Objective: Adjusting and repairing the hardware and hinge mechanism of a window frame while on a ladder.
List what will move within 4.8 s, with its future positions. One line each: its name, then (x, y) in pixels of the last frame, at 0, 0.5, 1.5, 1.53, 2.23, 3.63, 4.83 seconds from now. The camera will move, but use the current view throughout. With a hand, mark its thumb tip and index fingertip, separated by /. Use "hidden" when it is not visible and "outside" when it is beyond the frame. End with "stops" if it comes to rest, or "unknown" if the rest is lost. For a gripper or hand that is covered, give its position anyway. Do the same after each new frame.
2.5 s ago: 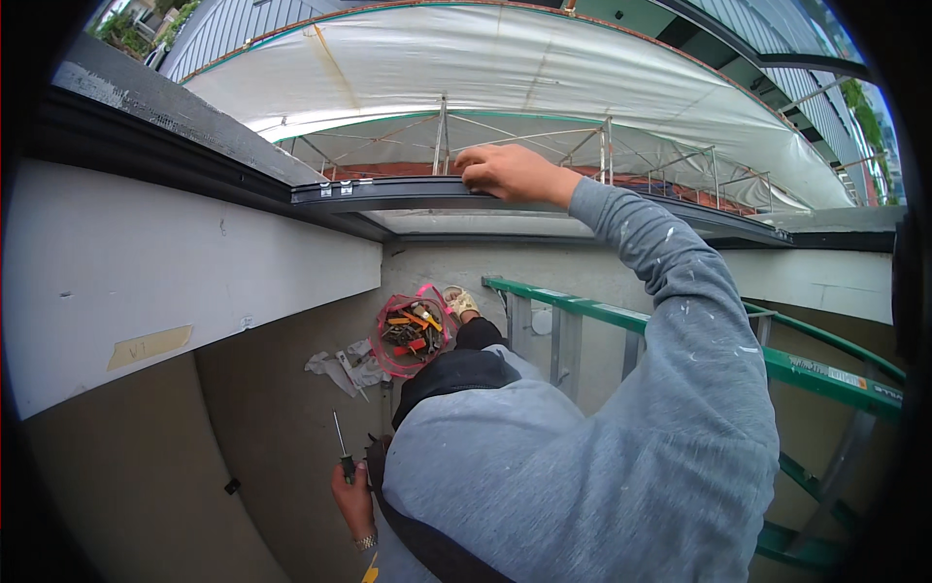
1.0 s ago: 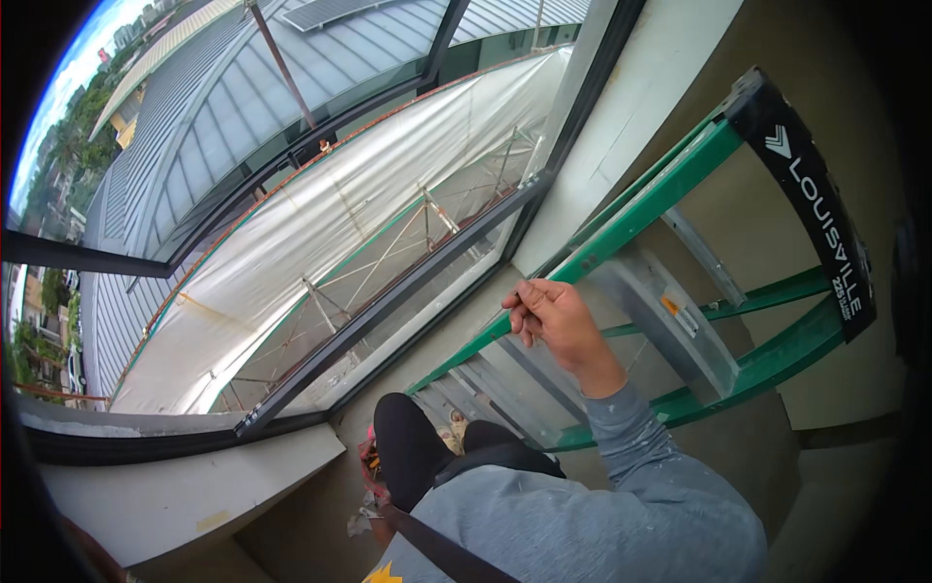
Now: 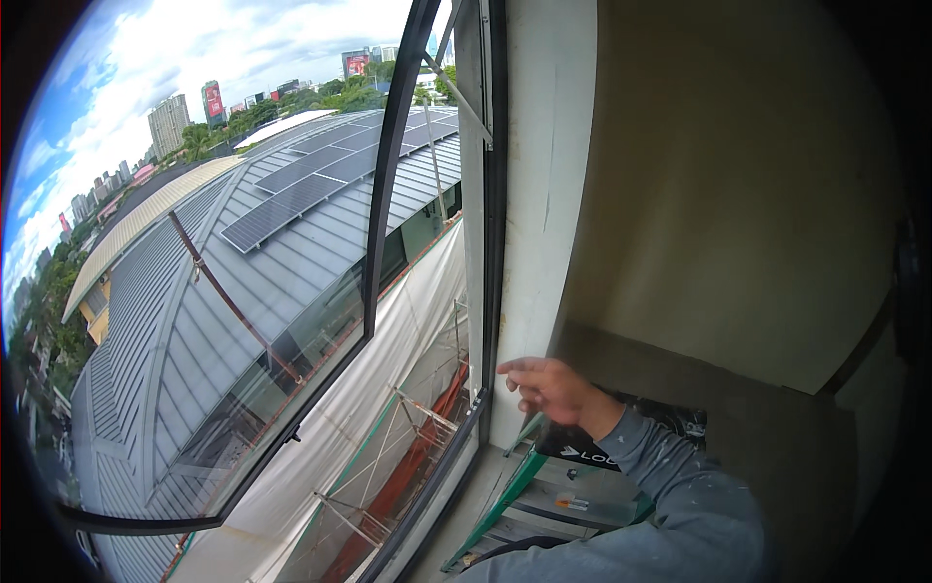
green and black screwdriver: hidden (411, 419) (477, 211) (475, 204) (471, 149) (586, 364) (610, 360)
small metal screw: hidden hidden (506, 177) (503, 173) (495, 134) hidden hidden
left hand: outside (408, 449)/(394, 423) (473, 231)/(465, 223) (472, 220)/(464, 213) (469, 153)/(460, 154) (577, 387)/(575, 364) (608, 389)/(602, 366)
right hand: (513, 372)/(501, 374) (510, 289)/(497, 303) (512, 175)/(502, 185) (508, 169)/(499, 177) (495, 137)/(490, 135) (671, 380)/(674, 388) (683, 426)/(683, 433)

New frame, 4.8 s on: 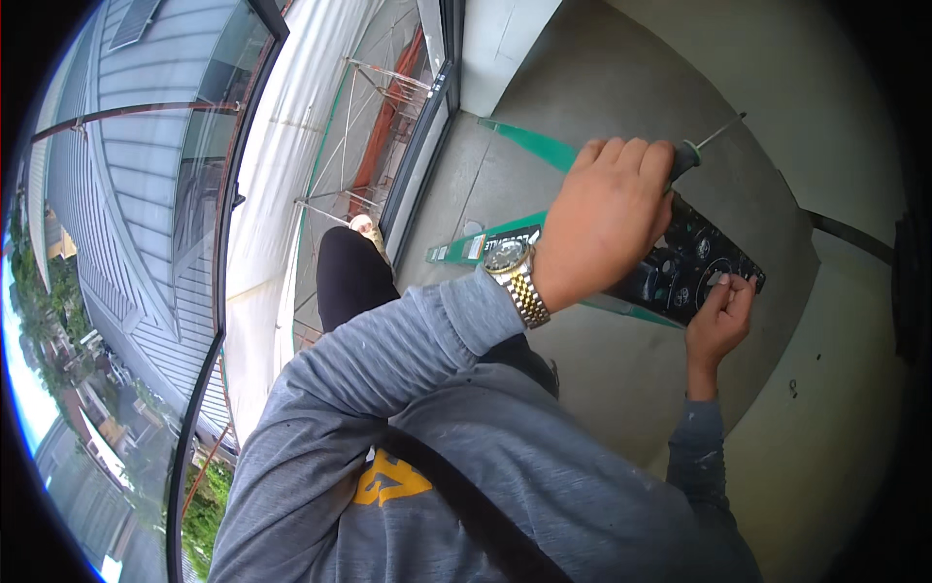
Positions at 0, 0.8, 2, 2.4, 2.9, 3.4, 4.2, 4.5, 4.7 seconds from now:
green and black screwdriver: (686, 154) (654, 153) hidden hidden hidden hidden hidden hidden hidden
left hand: (667, 204)/(670, 160) (631, 195)/(640, 154) unknown
right hand: (728, 277)/(723, 283) (696, 264)/(694, 267) unknown

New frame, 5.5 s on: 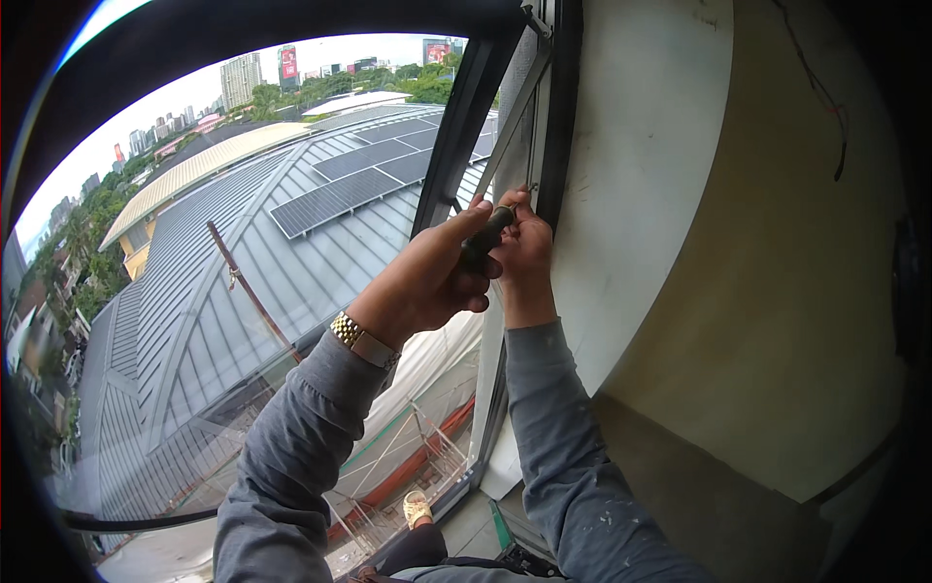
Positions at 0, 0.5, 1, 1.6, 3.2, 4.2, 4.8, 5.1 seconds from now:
green and black screwdriver: (501, 217) (494, 216) (499, 214) (496, 213) (498, 216) (495, 218) (493, 219) (502, 192)
left hand: (495, 225)/(502, 243) (483, 233)/(478, 225) (496, 232)/(484, 224) (494, 216)/(495, 233) (499, 230)/(497, 227) (495, 220)/(493, 208) stops
right hand: (527, 196)/(520, 187) (516, 190)/(504, 184) (520, 186)/(505, 177) (514, 190)/(498, 181) (523, 193)/(507, 184) (519, 191)/(507, 178) (519, 189)/(505, 179) (513, 186)/(499, 177)

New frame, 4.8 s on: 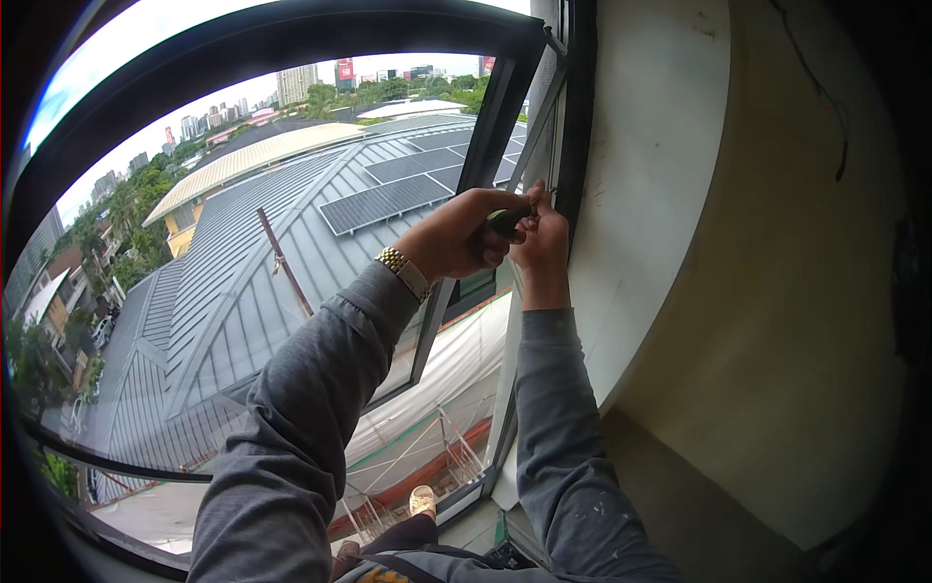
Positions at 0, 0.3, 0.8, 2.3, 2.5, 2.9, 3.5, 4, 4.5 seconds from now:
green and black screwdriver: (515, 216) (526, 193) (525, 198) (525, 216) (524, 212) (532, 209) (522, 206) stops
left hand: (517, 209)/(522, 199) (510, 218)/(519, 202) (520, 224)/(526, 210) (484, 204)/(492, 208) (492, 198)/(499, 197) (504, 198)/(510, 190) (479, 181)/(460, 169) (523, 213)/(523, 156) (516, 203)/(487, 164)
right hand: (547, 195)/(534, 185) (540, 191)/(528, 183) (540, 192)/(530, 185) (528, 255)/(520, 252) (532, 269)/(520, 254) (515, 509)/(445, 399) (530, 186)/(515, 196) (551, 199)/(539, 223) (533, 230)/(529, 204)

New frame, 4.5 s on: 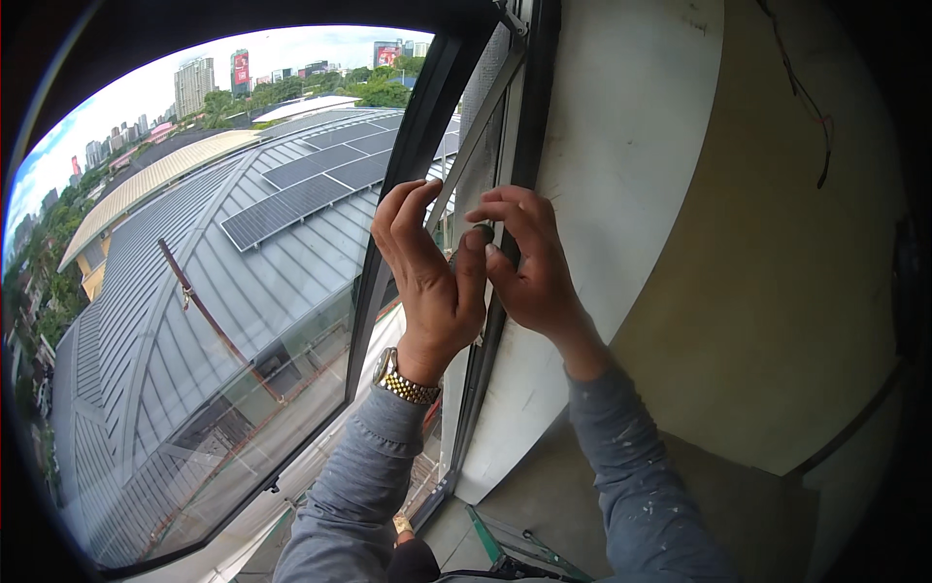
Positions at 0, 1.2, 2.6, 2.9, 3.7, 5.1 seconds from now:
green and black screwdriver: (482, 233) hidden (466, 211) (461, 218) (458, 214) hidden
left hand: (470, 229)/(428, 180) (484, 224)/(434, 151) (448, 234)/(444, 218) (457, 213)/(454, 216) (449, 197)/(432, 175) (470, 216)/(466, 206)
right hand: (487, 256)/(478, 223) (437, 285)/(431, 273) (493, 495)/(496, 493) (488, 542)/(496, 543) (464, 219)/(433, 237) (479, 183)/(464, 199)

